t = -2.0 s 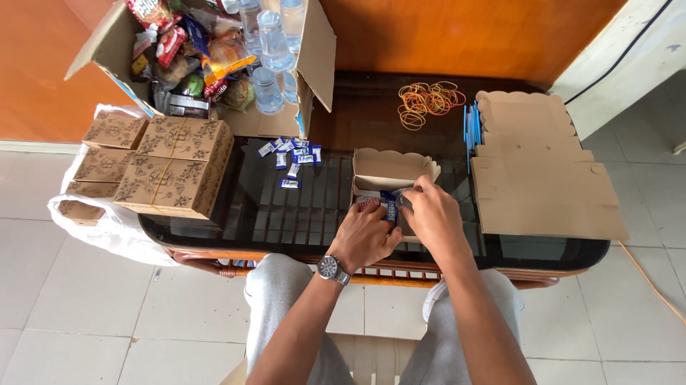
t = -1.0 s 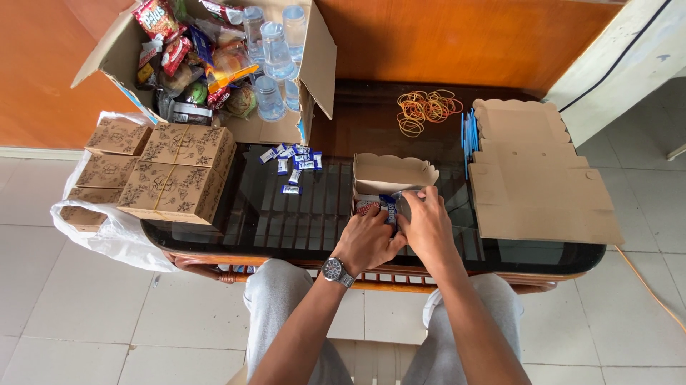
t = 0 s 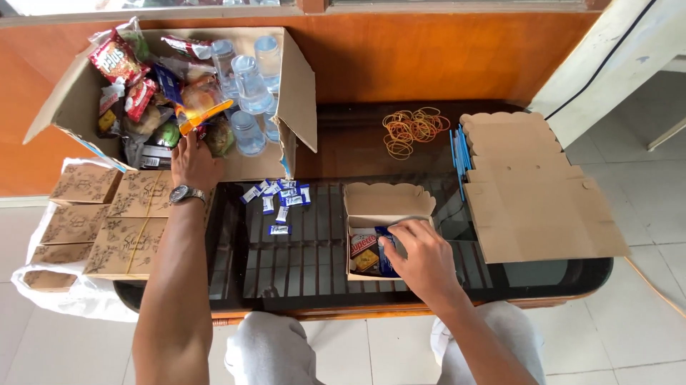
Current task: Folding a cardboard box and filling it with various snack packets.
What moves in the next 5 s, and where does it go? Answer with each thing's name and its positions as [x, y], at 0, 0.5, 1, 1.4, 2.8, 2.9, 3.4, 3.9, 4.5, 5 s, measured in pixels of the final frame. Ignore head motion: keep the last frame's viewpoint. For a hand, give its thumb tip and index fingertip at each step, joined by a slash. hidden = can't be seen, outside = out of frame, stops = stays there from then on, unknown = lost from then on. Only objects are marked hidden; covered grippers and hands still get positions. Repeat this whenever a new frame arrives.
red Pilus snack packet: hidden [201, 132] [265, 156] [437, 310] [442, 316] [440, 311] [426, 305] [421, 289] [407, 283] [390, 271]
left hand: [215, 161]/[202, 151] [205, 152]/[201, 144] [249, 144]/[246, 128] [350, 230]/[355, 210] [380, 261]/[379, 216] [380, 259]/[377, 215] [370, 267]/[373, 217] [350, 252]/[363, 225] [377, 263]/[369, 268] [376, 263]/[363, 268]
right hand: [383, 238]/[390, 234] [382, 238]/[393, 232] [389, 236]/[393, 227] [397, 237]/[399, 214] [396, 259]/[398, 211] [394, 259]/[397, 210] [397, 266]/[394, 215] [396, 261]/[394, 215] [385, 258]/[377, 243] [386, 257]/[379, 247]

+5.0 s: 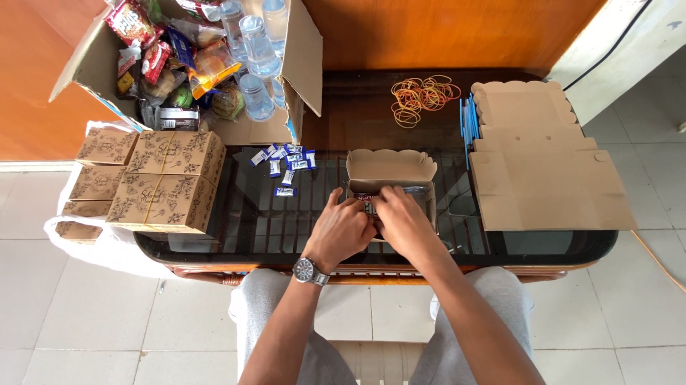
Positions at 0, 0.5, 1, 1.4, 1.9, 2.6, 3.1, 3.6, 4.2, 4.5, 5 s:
red Pilus snack packet: [368, 204] [369, 209] [365, 207] [356, 207] [352, 183] [380, 226] [380, 226] [380, 226] hidden hidden hidden
green pastry in clear wrapper: [227, 103] [227, 103] [227, 103] [227, 103] [228, 98] [242, 127] [370, 203] [390, 199] [385, 210] [380, 214] [376, 212]
left hand: [373, 224]/[361, 229] [377, 223]/[364, 226] [368, 212]/[359, 225] [267, 141]/[257, 125] [254, 130]/[237, 114] [250, 133]/[235, 130] [361, 175]/[348, 170] [380, 182]/[383, 175] [373, 184]/[362, 186] [365, 197]/[362, 195] [367, 218]/[361, 199]
right hand: [383, 218]/[376, 208] [386, 224]/[373, 209] [368, 210]/[367, 213] [370, 220]/[367, 207] [370, 215]/[362, 198] [397, 186]/[392, 170] [363, 217]/[367, 186] [396, 195]/[395, 172] [385, 194]/[412, 176] [384, 202]/[408, 186] [380, 218]/[381, 205]

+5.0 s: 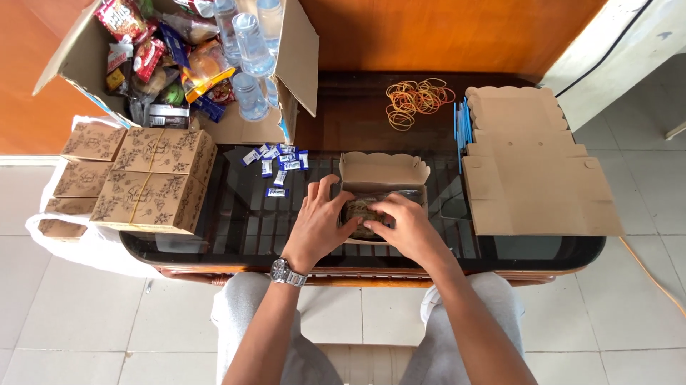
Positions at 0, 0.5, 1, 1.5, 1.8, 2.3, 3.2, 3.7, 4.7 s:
small blue and white candy: [277, 192] [277, 192] [277, 192] [283, 195] [324, 199] [358, 216] stops
blue straw: hidden hidden hidden hidden hidden hidden [452, 145] [438, 146] [373, 191]
left hand: [356, 221]/[350, 201] [358, 233]/[346, 194] [331, 203]/[329, 178] [281, 202]/[279, 196] [326, 209]/[326, 198] [358, 224]/[357, 208] [336, 184]/[332, 178] [338, 186]/[335, 179] [338, 172]/[334, 164]
right hand: [370, 221]/[371, 208] [365, 227]/[371, 195] [373, 237]/[370, 202] [401, 195]/[403, 181] [427, 182]/[430, 174] [449, 171]/[453, 167] [456, 159]/[462, 160] [446, 159]/[451, 160] [392, 196]/[387, 196]

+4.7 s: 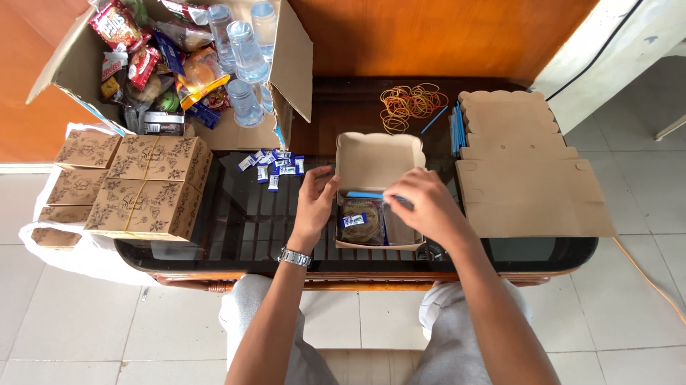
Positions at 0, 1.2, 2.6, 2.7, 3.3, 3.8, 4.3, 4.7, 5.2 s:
small brown cardboard snack box: [379, 201] [381, 219] stops
left hand: [335, 176]/[331, 169] [331, 207]/[342, 187] [348, 233]/[339, 211] [349, 232]/[337, 210] [349, 233]/[338, 216] stops
right hand: [389, 200]/[384, 201] [430, 206]/[428, 188] [423, 226]/[428, 218] [420, 228]/[425, 218] [421, 228]/[427, 219] [419, 233]/[426, 217] [417, 235]/[424, 216] [415, 237]/[422, 217] [412, 240]/[421, 218]

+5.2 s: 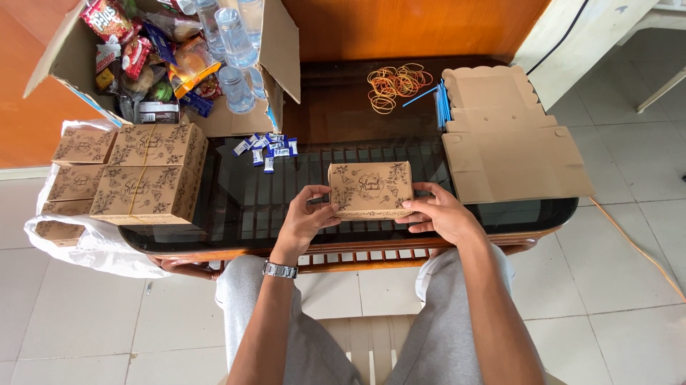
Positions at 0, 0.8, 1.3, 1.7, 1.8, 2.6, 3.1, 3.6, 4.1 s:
left hand: [341, 203]/[332, 191] [343, 191]/[328, 163] [336, 189]/[325, 167] [336, 189]/[324, 167] [335, 190]/[327, 167] [392, 206]/[390, 204] [391, 205]/[391, 205] [362, 209]/[361, 209] [334, 212]/[337, 211]
right hand: [402, 205]/[410, 187] [398, 188]/[408, 162] [403, 184]/[406, 161] [403, 184]/[406, 161] [401, 181]/[405, 159] [397, 202]/[397, 202] [396, 203]/[397, 207] [414, 204]/[415, 210] [414, 207]/[415, 209]

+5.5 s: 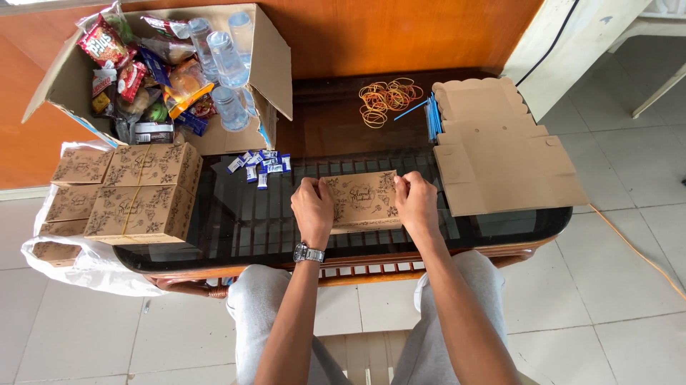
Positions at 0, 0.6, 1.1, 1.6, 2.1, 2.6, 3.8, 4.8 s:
orange rubber band: hidden hidden hidden hidden hidden [384, 110] [416, 97] [410, 98]
left hand: [317, 179]/[320, 189] [318, 176]/[320, 189] [338, 176]/[328, 173] [384, 204]/[375, 170] stops
right hand: [397, 178]/[401, 185] [396, 172]/[401, 182] [396, 172]/[401, 182] [393, 145]/[396, 139] [380, 128]/[380, 125] [389, 127]/[391, 134] [419, 73]/[418, 63] [414, 88]/[415, 83]

